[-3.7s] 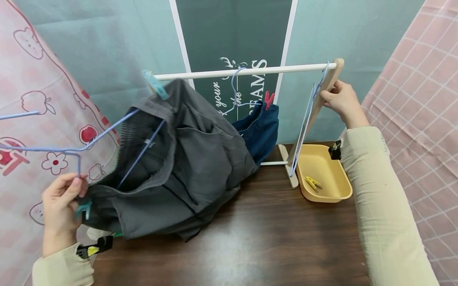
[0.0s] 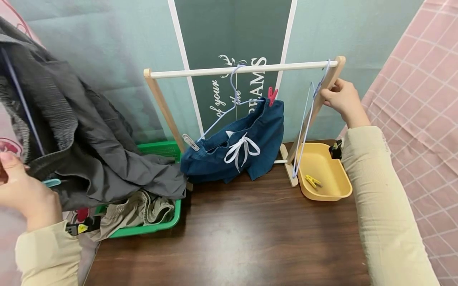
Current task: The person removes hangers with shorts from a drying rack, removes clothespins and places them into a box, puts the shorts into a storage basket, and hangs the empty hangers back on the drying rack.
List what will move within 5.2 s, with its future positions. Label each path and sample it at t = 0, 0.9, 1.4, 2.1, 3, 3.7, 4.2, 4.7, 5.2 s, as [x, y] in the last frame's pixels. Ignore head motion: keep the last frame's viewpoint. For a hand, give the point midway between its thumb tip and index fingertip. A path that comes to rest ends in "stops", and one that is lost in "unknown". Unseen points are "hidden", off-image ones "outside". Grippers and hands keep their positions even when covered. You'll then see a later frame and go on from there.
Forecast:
dark gray shorts: [79, 139] [122, 172] [133, 178] [125, 180] [122, 185] [133, 186] stops
light blue wire hanger: [21, 99] [81, 148] [110, 158] [94, 165] [66, 172] [89, 171] [92, 169] stops
teal clothespin: hidden [130, 104] [165, 134] [159, 138] [152, 138] [174, 155] stops
teal clothespin: [52, 183] hidden hidden [38, 219] [16, 226] [26, 212] [30, 212] [32, 209] [36, 206]
left hand: [2, 152] [60, 177] [84, 180] [71, 183] [48, 185] [73, 178] [75, 177] stops
right hand: [331, 81] [331, 81] [329, 82] [331, 83] [320, 71] [207, 137] [177, 153] stops

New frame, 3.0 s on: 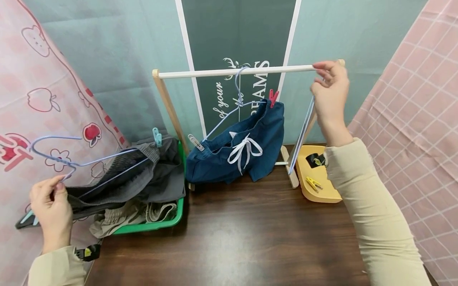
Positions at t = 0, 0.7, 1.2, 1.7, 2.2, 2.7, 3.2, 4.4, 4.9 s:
dark gray shorts: [129, 181] [139, 182] [140, 181] [140, 182] [140, 181] [140, 181] [138, 182] [142, 181] [142, 182]
light blue wire hanger: [76, 167] [98, 166] [101, 164] [101, 162] [101, 161] [100, 161] [103, 163] [106, 163] [108, 165]
teal clothespin: [157, 137] [179, 153] [180, 153] [180, 151] [181, 151] [183, 147] [193, 131] [325, 99] [325, 150]
teal clothespin: [29, 217] [39, 203] [43, 203] [44, 201] [48, 199] [51, 201] [50, 205] [57, 207] [60, 209]
left hand: [59, 179] [84, 173] [85, 172] [83, 171] [84, 169] [83, 171] [85, 176] [89, 177] [91, 179]
right hand: [320, 74] [211, 136] [182, 150] [179, 151] [181, 149] [186, 141] [200, 122] [339, 93] unknown

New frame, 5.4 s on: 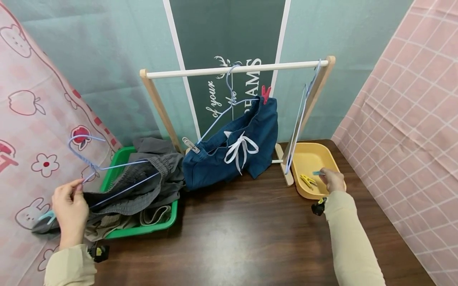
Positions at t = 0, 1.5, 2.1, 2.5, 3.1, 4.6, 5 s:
dark gray shorts: [135, 184] [134, 185] [134, 185] [135, 185] [134, 187] [128, 194] [127, 189]
light blue wire hanger: [98, 169] [94, 168] [89, 169] [91, 170] [87, 180] [97, 179] [121, 161]
teal clothespin: [318, 172] [313, 182] stops
teal clothespin: [47, 216] [45, 216] [39, 216] [39, 213] [33, 216] [39, 210] [60, 188]
left hand: [80, 183] [77, 183] [71, 184] [74, 184] [73, 187] [84, 185] [61, 177]

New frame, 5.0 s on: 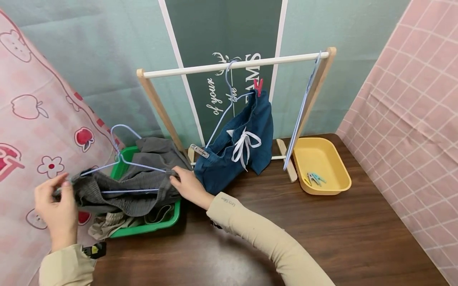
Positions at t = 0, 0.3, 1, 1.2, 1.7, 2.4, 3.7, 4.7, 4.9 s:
dark gray shorts: [129, 189] [127, 185] [133, 189] [134, 188] [135, 187] [131, 190] [139, 197] [135, 193] [136, 193]
light blue wire hanger: [122, 161] [134, 155] [140, 160] [143, 158] [152, 153] [164, 152] [179, 156] [173, 152] [171, 148]
teal clothespin: [63, 189] [75, 175] [80, 189] [82, 188] [88, 182] [103, 178] [121, 177] [134, 161] [139, 159]
left hand: [64, 178] [44, 184] [71, 191] [71, 191] [74, 187] [86, 182] [107, 176] [95, 179] [92, 179]
right hand: [171, 175] [179, 174] [185, 173] [187, 168] [187, 160] [137, 174] [123, 179] [142, 155] [147, 152]

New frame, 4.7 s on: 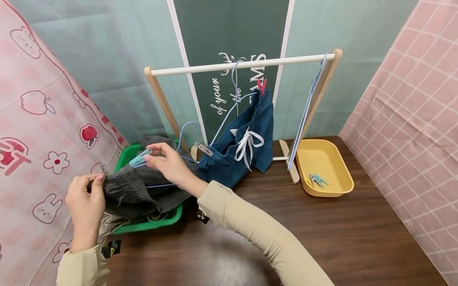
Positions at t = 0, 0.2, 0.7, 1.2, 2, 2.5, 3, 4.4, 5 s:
light blue wire hanger: [177, 151] [176, 147] [165, 152] [162, 154] [163, 159] stops
teal clothespin: [140, 159] [145, 157] [175, 129] [234, 102] [342, 100] [329, 147] [313, 172] [307, 173] [307, 173]
left hand: [100, 176] [98, 177] [89, 180] [86, 183] [88, 184] stops
right hand: [148, 153] [152, 150] [182, 123] [246, 95] [362, 98] [343, 145] [325, 170] [325, 157] [349, 121]

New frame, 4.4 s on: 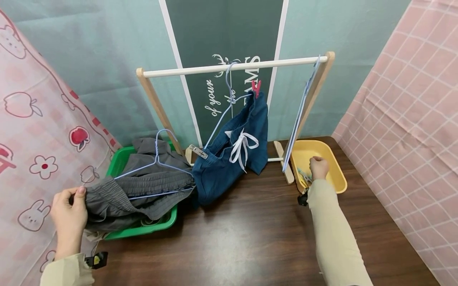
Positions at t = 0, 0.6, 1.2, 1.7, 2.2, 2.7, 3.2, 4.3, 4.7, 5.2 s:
dark gray shorts: [136, 192] [137, 193] [134, 193] [129, 192] [126, 190] [125, 191] [123, 194] [132, 193] stops
light blue wire hanger: [157, 162] [157, 163] [154, 163] [138, 157] [123, 156] [127, 159] [127, 162] [138, 165] [135, 167] [132, 165]
left hand: [79, 190] [78, 192] [75, 193] [62, 199] [43, 205] [46, 205] [46, 205] [74, 184] [102, 183] [94, 183]
right hand: [320, 158] [342, 123] [341, 98] [312, 98] [233, 138] [182, 178] [179, 174] [179, 178] [179, 176] [178, 171]

